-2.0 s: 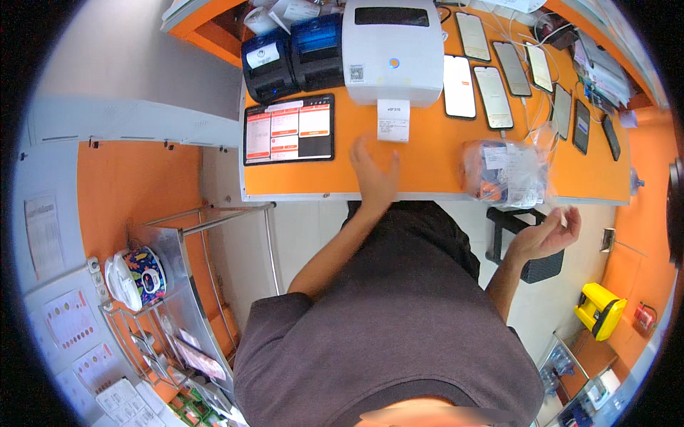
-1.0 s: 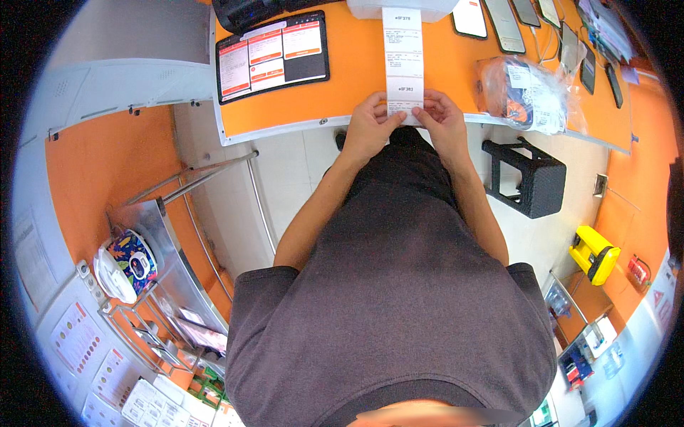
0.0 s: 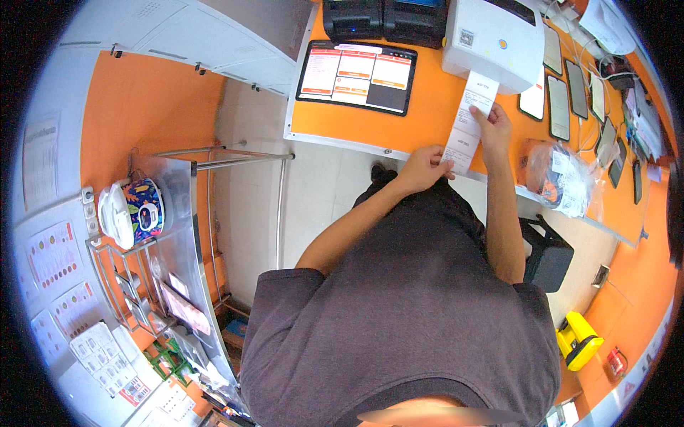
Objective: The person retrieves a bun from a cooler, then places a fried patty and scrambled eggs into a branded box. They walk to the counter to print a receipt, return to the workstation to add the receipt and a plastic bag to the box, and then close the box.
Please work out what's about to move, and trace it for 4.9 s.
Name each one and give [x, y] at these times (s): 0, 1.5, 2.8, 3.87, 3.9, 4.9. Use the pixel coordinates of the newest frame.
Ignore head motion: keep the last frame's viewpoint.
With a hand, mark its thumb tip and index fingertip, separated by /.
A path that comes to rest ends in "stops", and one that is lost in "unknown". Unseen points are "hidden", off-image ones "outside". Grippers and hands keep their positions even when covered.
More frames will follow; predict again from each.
long white printed label strip: [469, 123] [479, 105] [479, 105] [479, 105] [479, 105] hidden
white paper order receipt: outside outside outside outside outside [262, 326]
left hand: [452, 164]/[453, 158] [435, 193]/[426, 189] [425, 198]/[421, 193] [403, 53]/[390, 22] [404, 53]/[391, 22] [257, 343]/[254, 332]
right hand: [472, 108]/[476, 101] [637, 228]/[631, 220] [627, 166]/[632, 166] outside [354, 0]/outside [256, 334]/[255, 342]

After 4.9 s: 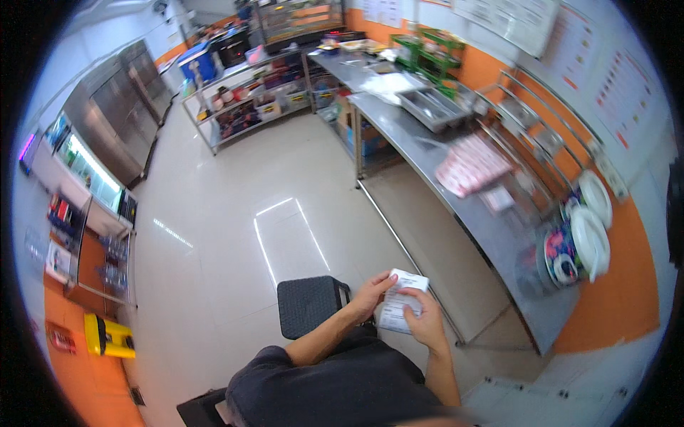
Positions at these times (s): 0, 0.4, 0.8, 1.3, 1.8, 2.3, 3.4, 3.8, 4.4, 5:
white paper order receipt: [403, 301] [328, 223] [299, 142] [253, 94] [255, 46] [254, 14] [261, 9] [262, 10] [264, 10] hidden
left hand: [394, 275]/[404, 276] [312, 185]/[315, 185] [287, 111]/[278, 111] [247, 76]/[241, 75] [254, 39]/[251, 36] [254, 11]/[252, 8] outside outside outside [266, 14]/[263, 10]
right hand: [406, 305]/[401, 292] [335, 220]/[329, 212] [309, 127]/[305, 125] [271, 84]/[268, 83] [275, 16]/[275, 15] [261, 1]/outside [263, 9]/[265, 4] [262, 10]/[266, 6] [267, 11]/[271, 8] [248, 64]/[248, 66]

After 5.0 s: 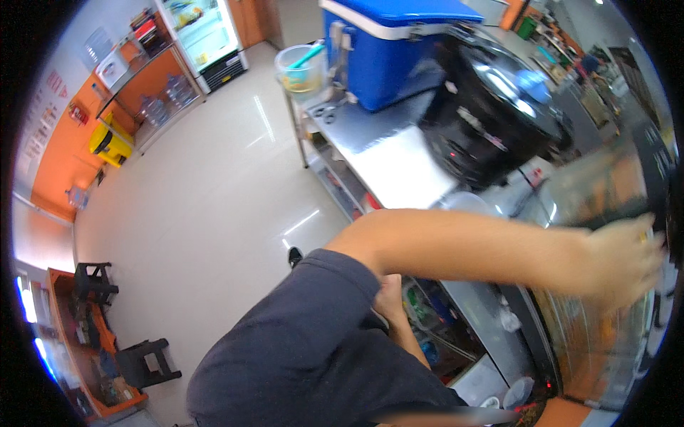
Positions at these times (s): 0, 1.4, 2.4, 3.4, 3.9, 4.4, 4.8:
left hand: [612, 310]/[637, 280] outside/[282, 7] [425, 7]/[425, 10] [470, 33]/[469, 34] [503, 41]/[502, 43] [516, 47]/[515, 47] [545, 56]/[543, 56]
right hand: [367, 271]/[367, 265] [329, 85]/[333, 91] [422, 58]/[422, 61] [504, 51]/[504, 57] [520, 70]/[518, 72] [541, 68]/[540, 69] [548, 80]/[547, 81]

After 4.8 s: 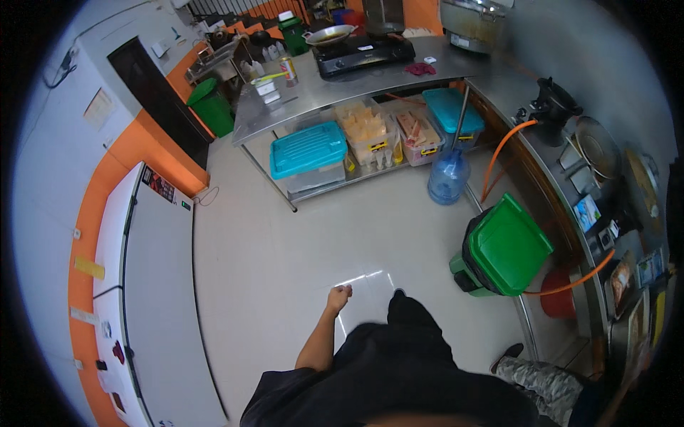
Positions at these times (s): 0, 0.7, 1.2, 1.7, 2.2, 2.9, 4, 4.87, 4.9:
small white digital timer: [430, 60] [430, 60] [430, 60] [430, 60] [430, 60] [425, 67] [417, 67] stops
left hand: [351, 285]/[352, 293] [369, 201]/[370, 206] [370, 183]/[368, 191] [382, 172]/[380, 180] [382, 172]/[381, 178] [420, 60]/[420, 63] [419, 58]/[415, 57] stops
right hand: [453, 358]/[453, 365] [410, 77]/[413, 80] [393, 61]/[396, 62] [396, 69]/[397, 68] [398, 67]/[398, 65] [424, 66]/[429, 58] [422, 61]/[420, 59] stops

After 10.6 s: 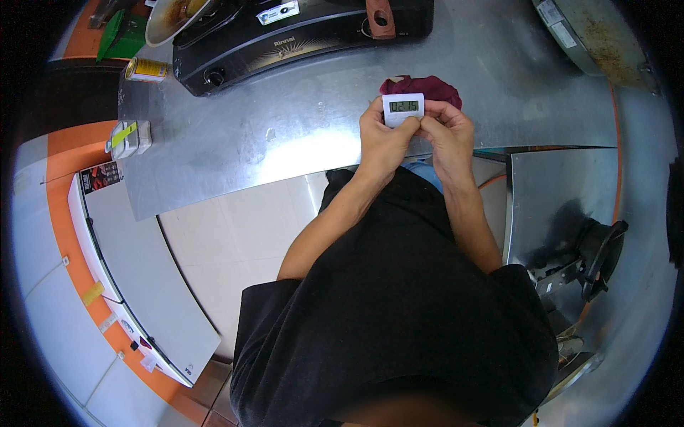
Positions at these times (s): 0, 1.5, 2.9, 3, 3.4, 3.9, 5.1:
small white digital timer: [403, 110] [400, 110] [389, 114] [386, 114] [367, 103] [358, 115] hidden
left hand: [417, 118]/[410, 105] [412, 119]/[407, 106] [402, 122]/[395, 110] [397, 121]/[390, 109] [328, 154]/[319, 140] [271, 290]/[275, 289] [306, 402]/[304, 400]
right hand: [420, 116]/[417, 103] [417, 116]/[414, 105] [404, 119]/[401, 109] [402, 117]/[398, 108] [386, 104]/[386, 95] [304, 170]/[308, 162] [282, 387]/[282, 382]

